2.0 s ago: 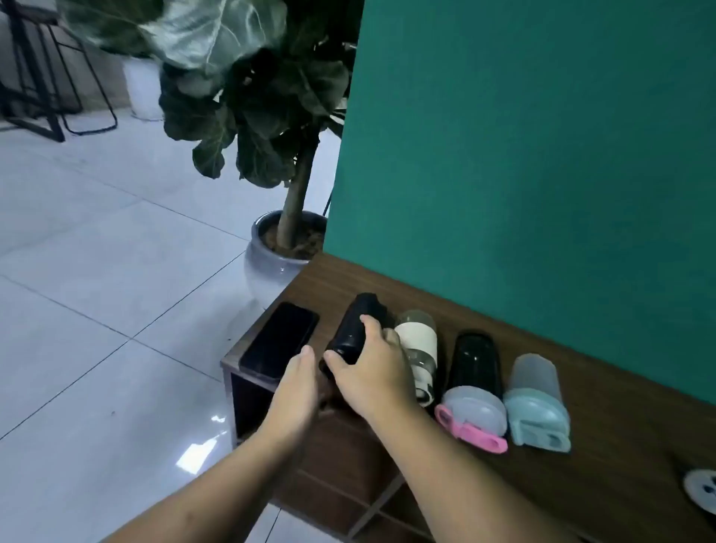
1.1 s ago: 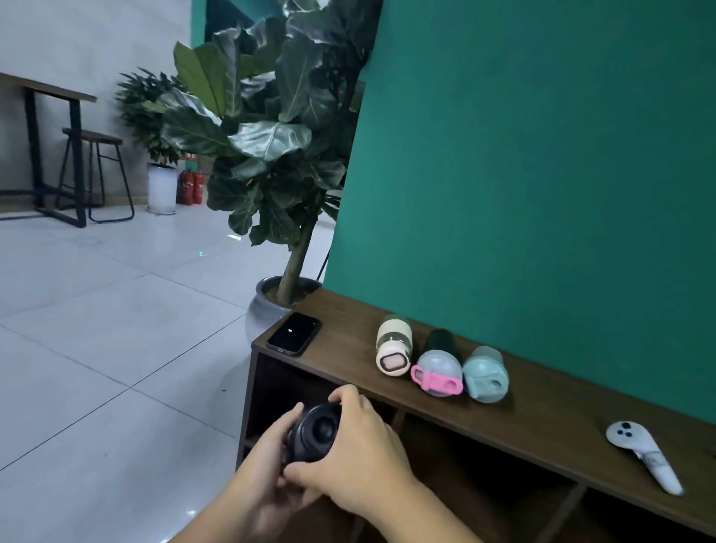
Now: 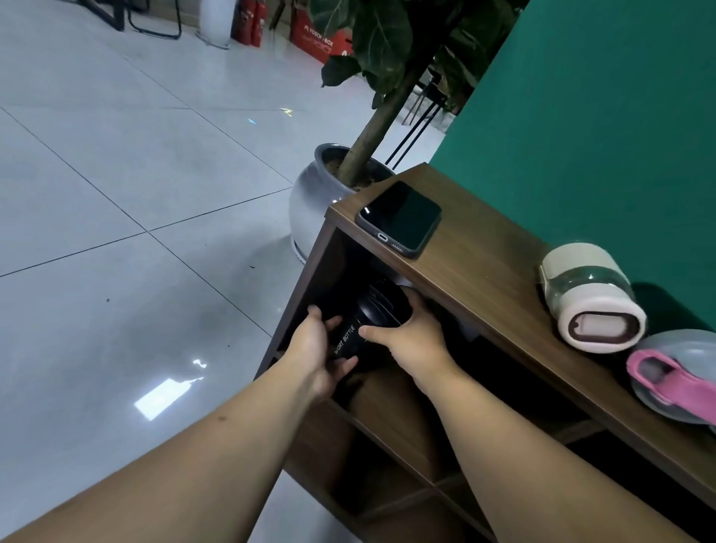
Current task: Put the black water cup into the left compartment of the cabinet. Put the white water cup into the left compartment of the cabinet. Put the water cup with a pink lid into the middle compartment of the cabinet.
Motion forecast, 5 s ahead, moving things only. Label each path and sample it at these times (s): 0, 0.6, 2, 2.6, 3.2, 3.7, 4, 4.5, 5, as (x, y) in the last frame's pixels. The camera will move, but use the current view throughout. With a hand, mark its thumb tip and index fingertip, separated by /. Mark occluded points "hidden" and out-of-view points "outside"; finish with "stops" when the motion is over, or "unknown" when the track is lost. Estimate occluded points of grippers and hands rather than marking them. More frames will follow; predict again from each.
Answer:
glass bottle with white sleeve: (590, 294) (590, 294) (504, 442) (423, 383) (425, 367) (434, 369) (428, 369) stops
dark shaker with pink lid: (671, 358) (671, 358) (671, 358) (671, 358) (671, 358) (671, 358) (671, 358) (667, 342) outside
left hand: (315, 307)/(348, 319) (341, 321)/(363, 336) (495, 419)/(501, 433) (381, 376)/(402, 391) (382, 353)/(421, 376) (430, 371)/(451, 384) (552, 440)/(576, 476) (653, 351)/(693, 386) (656, 353)/(662, 388)
right hand: (362, 336)/(384, 303) (373, 343)/(412, 316) (621, 510)/(654, 464) (420, 381)/(468, 359) (425, 350)/(448, 361) (437, 398)/(473, 356) (650, 475)/(672, 430) (682, 397)/outside outside

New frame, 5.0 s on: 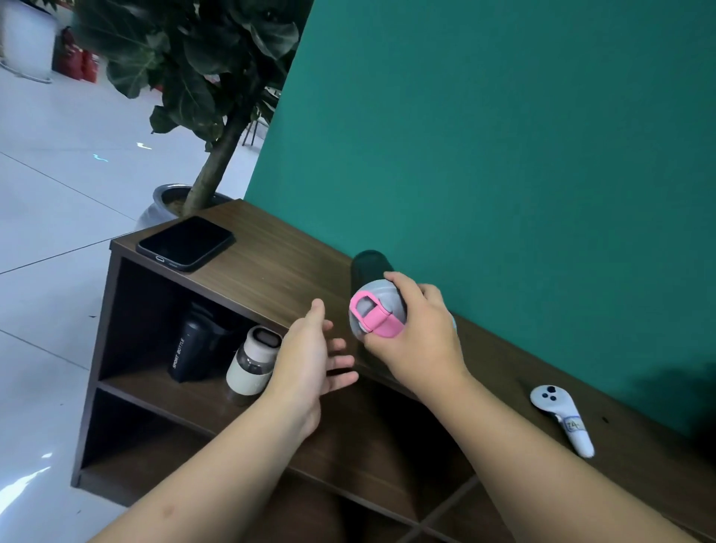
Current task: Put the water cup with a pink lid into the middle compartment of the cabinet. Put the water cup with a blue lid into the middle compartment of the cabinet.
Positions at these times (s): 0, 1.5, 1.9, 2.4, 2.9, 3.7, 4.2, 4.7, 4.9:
dark shaker with pink lid: (375, 296) (363, 424) (351, 403) (353, 394) (358, 392) (351, 397) stops
clear shaker with blue lid: (435, 327) (435, 327) (435, 327) (435, 327) (435, 327) (426, 322) (453, 451) (419, 489) (414, 475)
left hand: (319, 302)/(339, 323) (318, 425)/(336, 432) (318, 411)/(330, 415) (333, 420)/(338, 420) (353, 420)/(365, 424) (396, 363)/(420, 383) (419, 422)/(444, 443) (402, 462)/(427, 484) (391, 457)/(411, 468)
right hand: (362, 332)/(384, 276) (349, 431)/(387, 406) (335, 405)/(364, 385) (335, 395)/(359, 383) (362, 412)/(373, 397) (408, 345)/(427, 302) (448, 495)/(473, 398) (388, 509)/(430, 448) (396, 472)/(429, 434)

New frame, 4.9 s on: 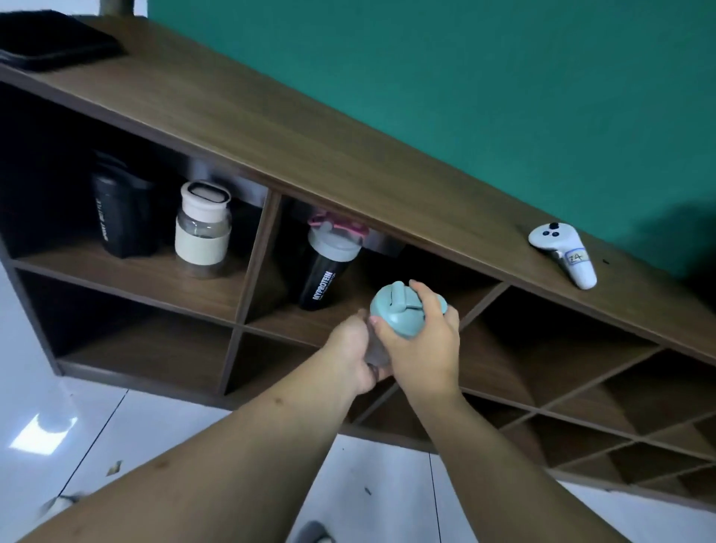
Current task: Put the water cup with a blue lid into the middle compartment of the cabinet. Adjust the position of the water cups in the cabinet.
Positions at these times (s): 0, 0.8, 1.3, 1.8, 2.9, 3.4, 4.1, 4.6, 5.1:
clear shaker with blue lid: (394, 321) (376, 287) (379, 289) (378, 289) (385, 291) stops
left hand: (368, 307)/(392, 317) (348, 282)/(364, 282) (360, 279)/(375, 283) (361, 282)/(376, 286) (342, 298)/(347, 307) (315, 274)/(319, 272) (265, 286)/(281, 314) (139, 231)/(171, 239) (149, 237)/(191, 243)
right hand: (372, 317)/(409, 278) (360, 277)/(398, 258) (361, 296)/(414, 264) (368, 309)/(401, 286) (361, 326)/(367, 314) (315, 296)/(333, 268) (282, 303)/(287, 333) (155, 259)/(210, 231) (165, 256)/(232, 231)

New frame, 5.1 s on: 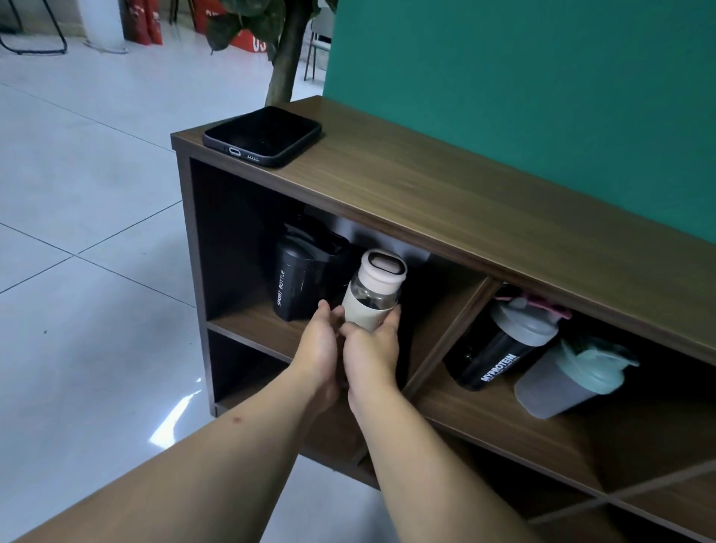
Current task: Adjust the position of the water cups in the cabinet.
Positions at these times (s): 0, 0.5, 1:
left hand: (322, 307)/(357, 313) (276, 286)/(282, 293) (272, 273)/(303, 278)
right hand: (337, 329)/(393, 299) (299, 323)/(322, 297) (285, 303)/(320, 275)

